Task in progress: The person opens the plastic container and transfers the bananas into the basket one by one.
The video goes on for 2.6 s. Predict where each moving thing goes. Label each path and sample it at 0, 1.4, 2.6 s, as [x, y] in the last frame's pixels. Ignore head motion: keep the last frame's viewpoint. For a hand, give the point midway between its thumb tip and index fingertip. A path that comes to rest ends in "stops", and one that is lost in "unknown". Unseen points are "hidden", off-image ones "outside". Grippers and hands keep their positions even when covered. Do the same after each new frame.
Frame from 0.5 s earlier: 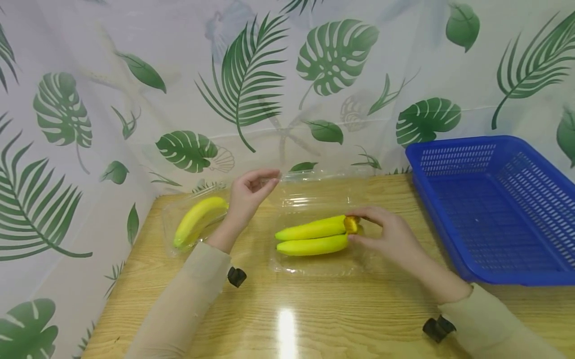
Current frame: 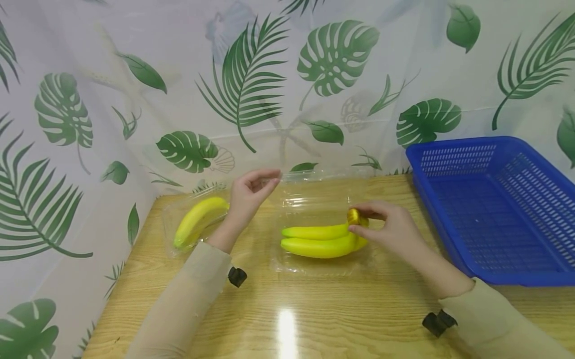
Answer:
bunch of yellow bananas: [323, 241] [347, 222] [405, 202]
right hand: [353, 215] [383, 192] [444, 169]

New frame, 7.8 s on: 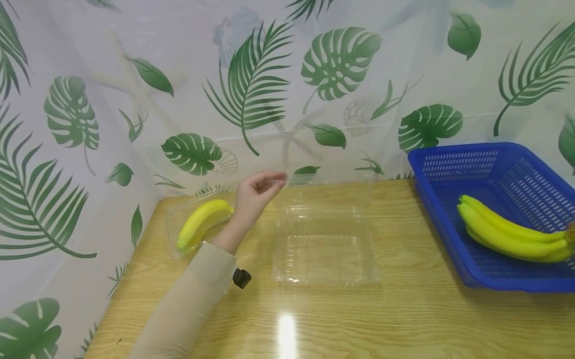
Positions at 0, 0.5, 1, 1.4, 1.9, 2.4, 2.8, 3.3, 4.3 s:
clear plastic clamshell container: [325, 243] [326, 244] [325, 244] [326, 245] [326, 245] [326, 246] [327, 245] [329, 244] [322, 213]
left hand: [294, 179] [294, 179] [294, 180] [294, 181] [294, 182] [293, 187] [295, 200] [301, 223] [297, 210]

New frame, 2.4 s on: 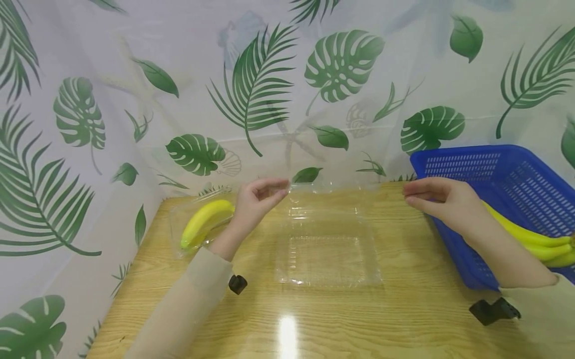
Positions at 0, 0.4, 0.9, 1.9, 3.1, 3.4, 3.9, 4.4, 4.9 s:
clear plastic clamshell container: [329, 245] [329, 245] [332, 243] [324, 214] stops
left hand: [296, 188] [298, 201] [304, 223] [299, 210] [280, 192] [273, 190] [256, 187] [226, 187] [198, 191]
right hand: [404, 193] [395, 197] [388, 205] [381, 202] [349, 191] [344, 192] [331, 191] [308, 195] [288, 194]

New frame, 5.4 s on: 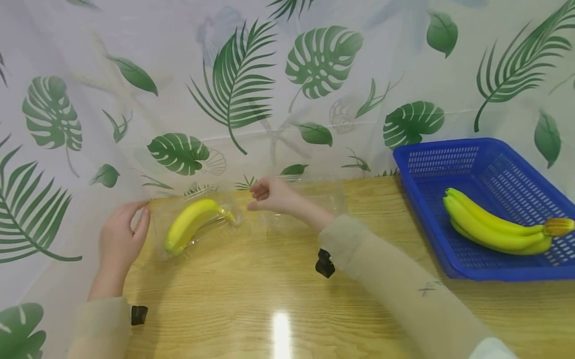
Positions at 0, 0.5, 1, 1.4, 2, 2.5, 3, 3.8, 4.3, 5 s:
clear plastic clamshell container: [198, 222] [198, 222] [200, 222] [198, 222] [195, 230] [196, 238] [202, 245] [212, 257] [221, 263] [228, 275]
single yellow banana: [192, 212] [192, 212] [195, 211] [194, 211] [191, 220] [193, 227] [198, 235] [208, 247] [217, 252] [223, 261]
left hand: [169, 204] [173, 210] [179, 217] [181, 218] [178, 225] [180, 232] [184, 241] [193, 253] [200, 255] [205, 263]
right hand: [261, 198] [252, 201] [247, 206] [245, 210] [243, 218] [247, 226] [254, 235] [270, 251] [281, 259] [288, 271]

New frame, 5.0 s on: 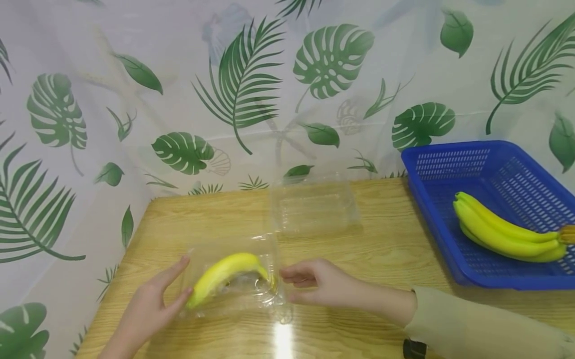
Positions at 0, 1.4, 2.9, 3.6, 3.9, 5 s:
clear plastic clamshell container: [234, 279] [297, 263] [329, 261] [326, 260] stops
single yellow banana: [229, 265] [294, 251] [325, 246] [319, 245] stops
left hand: [209, 265] [269, 260] [316, 256] [362, 266] [375, 272] [376, 269]
right hand: [293, 275] [353, 267] [395, 269] [400, 270] [397, 273] [380, 281]

